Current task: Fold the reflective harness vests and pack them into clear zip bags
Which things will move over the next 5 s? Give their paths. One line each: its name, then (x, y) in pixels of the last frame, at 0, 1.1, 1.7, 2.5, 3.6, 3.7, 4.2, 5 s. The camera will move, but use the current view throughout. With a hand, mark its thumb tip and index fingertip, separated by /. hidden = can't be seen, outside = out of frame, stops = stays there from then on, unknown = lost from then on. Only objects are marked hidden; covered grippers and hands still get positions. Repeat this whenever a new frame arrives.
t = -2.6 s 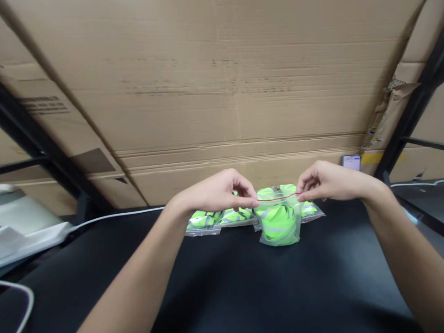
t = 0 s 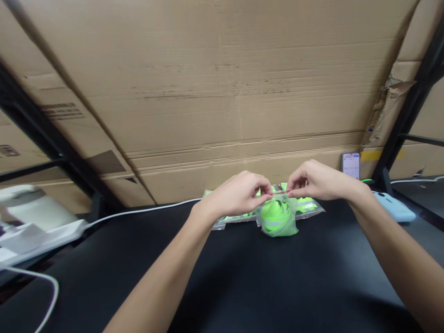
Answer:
clear zip bag with neon vest: (277, 215) (275, 216) (274, 216) (274, 217) (277, 201) (275, 197) (270, 194) (287, 195)
left hand: (267, 198)/(270, 202) (272, 200)/(272, 202) (280, 197)/(278, 198) (281, 193)/(278, 198) (273, 171)/(271, 174) (268, 163)/(267, 165) (266, 156)/(260, 166) (282, 185)/(275, 193)
right hand: (289, 196)/(292, 200) (293, 196)/(295, 197) (291, 196)/(293, 199) (289, 196)/(289, 199) (289, 214)/(286, 201) (289, 213)/(285, 200) (292, 207)/(286, 194) (305, 182)/(292, 181)

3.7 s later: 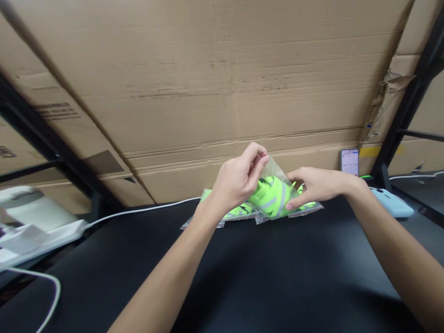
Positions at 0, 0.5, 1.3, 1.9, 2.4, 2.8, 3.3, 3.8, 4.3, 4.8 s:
clear zip bag with neon vest: (273, 194) (268, 191) (285, 192) (283, 190) (282, 192) (279, 192) (279, 192) (279, 192) (275, 195) (274, 200)
zip bag with neon vest, two black buckles: (204, 207) (204, 207) (204, 207) (204, 207) (204, 207) (204, 207) (204, 207) (204, 207) (199, 207) (190, 210)
zip bag with neon vest, one black buckle: (239, 211) (239, 211) (239, 211) (239, 211) (239, 211) (239, 211) (239, 211) (239, 211) (222, 200) (217, 203)
clear zip bag with neon vest: hidden hidden (261, 198) (261, 198) (261, 198) (261, 198) (261, 198) (261, 198) (254, 200) (249, 201)
left hand: (265, 160)/(264, 163) (263, 153)/(257, 163) (280, 183)/(273, 190) (285, 212)/(286, 187) (276, 223)/(280, 193) (242, 221)/(249, 209) (242, 222)/(251, 210) (265, 228)/(268, 206) (254, 222)/(257, 212) (243, 217)/(247, 210)
right hand: (287, 210)/(283, 197) (290, 204)/(284, 191) (304, 179)/(291, 178) (295, 169)/(297, 174) (290, 193)/(289, 185) (300, 201)/(293, 189) (287, 219)/(281, 202) (281, 226)/(267, 209) (289, 216)/(279, 202) (290, 218)/(280, 205)

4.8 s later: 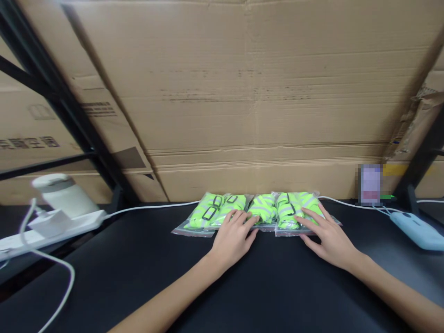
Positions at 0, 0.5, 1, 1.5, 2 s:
clear zip bag with neon vest: (289, 212) (287, 215) (288, 217) (308, 229) (299, 262)
left hand: (255, 227)/(259, 219) (257, 232)/(259, 223) (259, 234)/(263, 219) (260, 237)/(265, 219) (290, 267)/(288, 246)
right hand: (304, 233)/(294, 218) (304, 238)/(293, 217) (307, 230)/(303, 232) (329, 204)/(330, 207) (311, 219)/(310, 223)

